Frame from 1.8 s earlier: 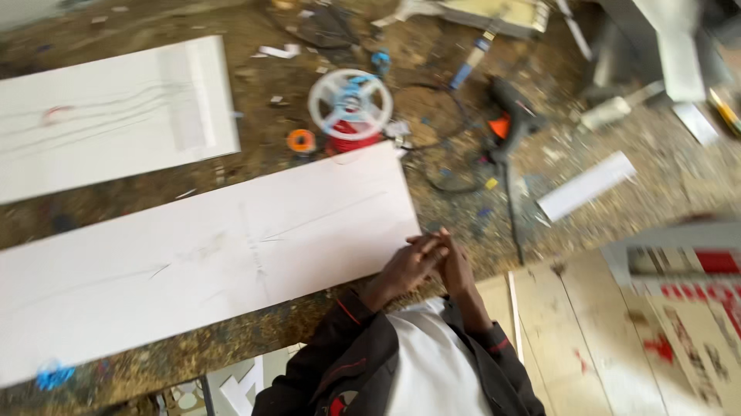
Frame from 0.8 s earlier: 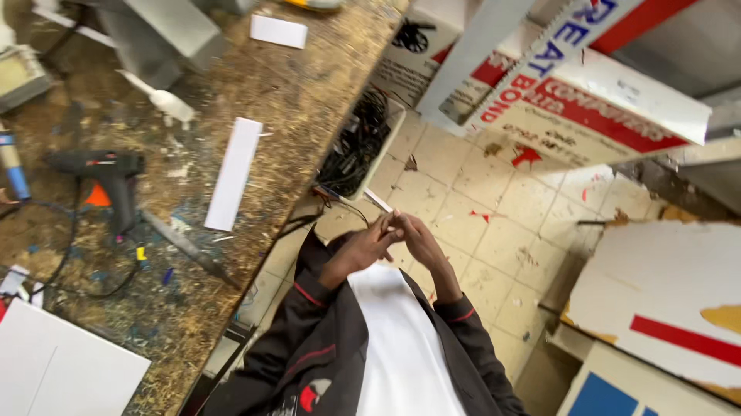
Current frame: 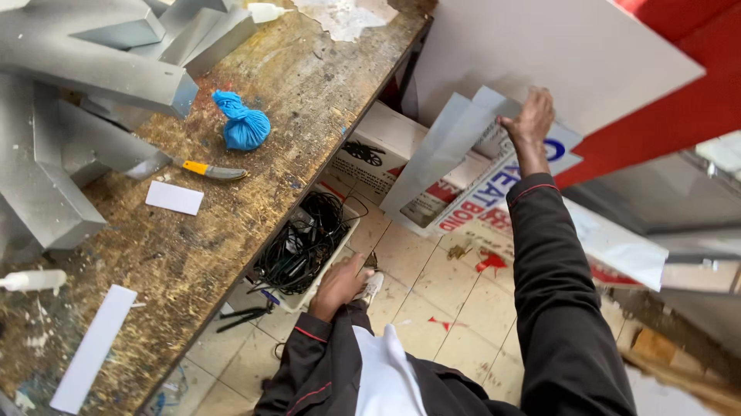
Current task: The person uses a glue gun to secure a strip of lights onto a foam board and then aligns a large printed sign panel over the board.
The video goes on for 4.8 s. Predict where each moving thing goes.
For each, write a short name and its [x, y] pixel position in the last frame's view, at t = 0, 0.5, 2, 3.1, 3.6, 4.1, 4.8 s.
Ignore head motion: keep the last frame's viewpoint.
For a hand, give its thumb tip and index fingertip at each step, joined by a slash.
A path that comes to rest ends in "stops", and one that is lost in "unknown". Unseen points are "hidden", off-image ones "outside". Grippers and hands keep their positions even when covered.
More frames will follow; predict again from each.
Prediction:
grey GREAT BOND sign panel with cut-out: [480, 162] [434, 223] outside outside outside outside outside
left hand: [369, 271]/[362, 254] [389, 280]/[376, 272] outside outside outside outside outside
right hand: [498, 119]/[531, 84] [459, 234]/[461, 230] [356, 367]/[386, 383] outside outside outside outside

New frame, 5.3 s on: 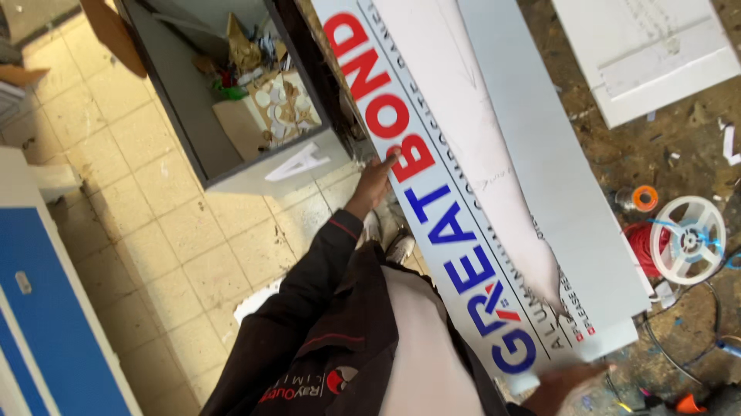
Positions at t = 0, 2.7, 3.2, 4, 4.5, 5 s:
grey GREAT BOND sign panel with cut-out: [480, 156] [489, 17] [452, 88] [443, 146] [432, 108] [459, 121]
left hand: [398, 148]/[400, 151] [365, 3]/[365, 11] [364, 100]/[362, 109] [375, 155]/[378, 156] [364, 147]/[369, 141] [386, 158]/[392, 151]

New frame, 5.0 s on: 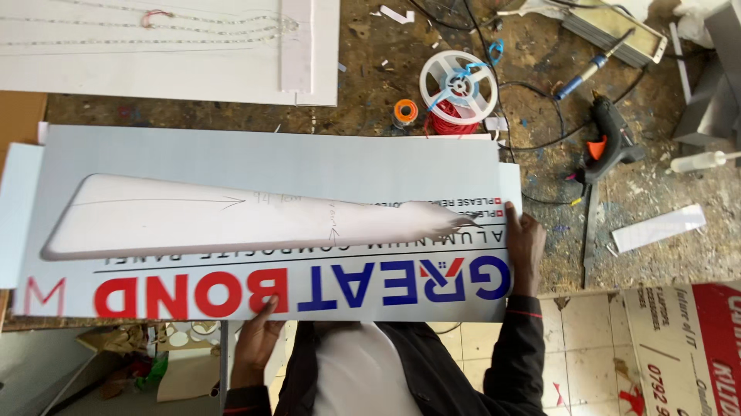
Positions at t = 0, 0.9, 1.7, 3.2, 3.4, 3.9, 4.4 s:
grey GREAT BOND sign panel with cut-out: [272, 220] [295, 228] [284, 227] [290, 228] [281, 216] [276, 216] [275, 221]
left hand: [275, 300]/[273, 286] [275, 310]/[298, 320] [282, 305]/[298, 333] [32, 310]/[44, 305] [37, 303]/[44, 299] [46, 299]/[49, 297] [46, 304]/[46, 301]
right hand: [508, 205]/[513, 234] [523, 194]/[522, 220] [509, 197]/[525, 208] [513, 201]/[532, 203] [523, 196]/[528, 203] [535, 186]/[537, 193] [529, 196]/[532, 203]

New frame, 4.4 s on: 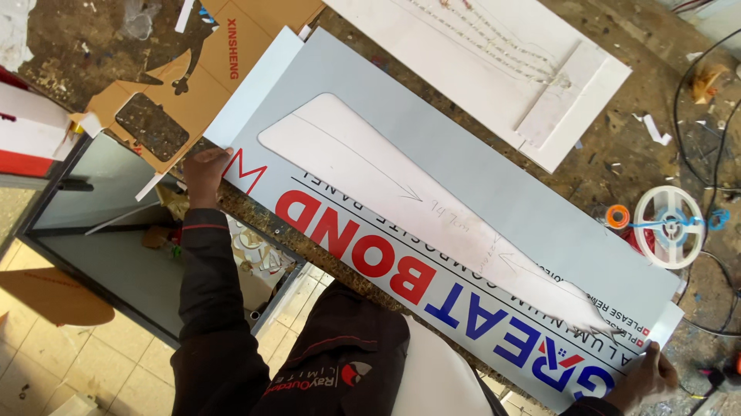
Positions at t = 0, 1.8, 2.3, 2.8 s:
grey GREAT BOND sign panel with cut-out: [434, 210] [437, 215] [431, 214] [432, 226]
right hand: [654, 340]/[653, 348] outside [615, 402]/[602, 384] [606, 402]/[595, 386]

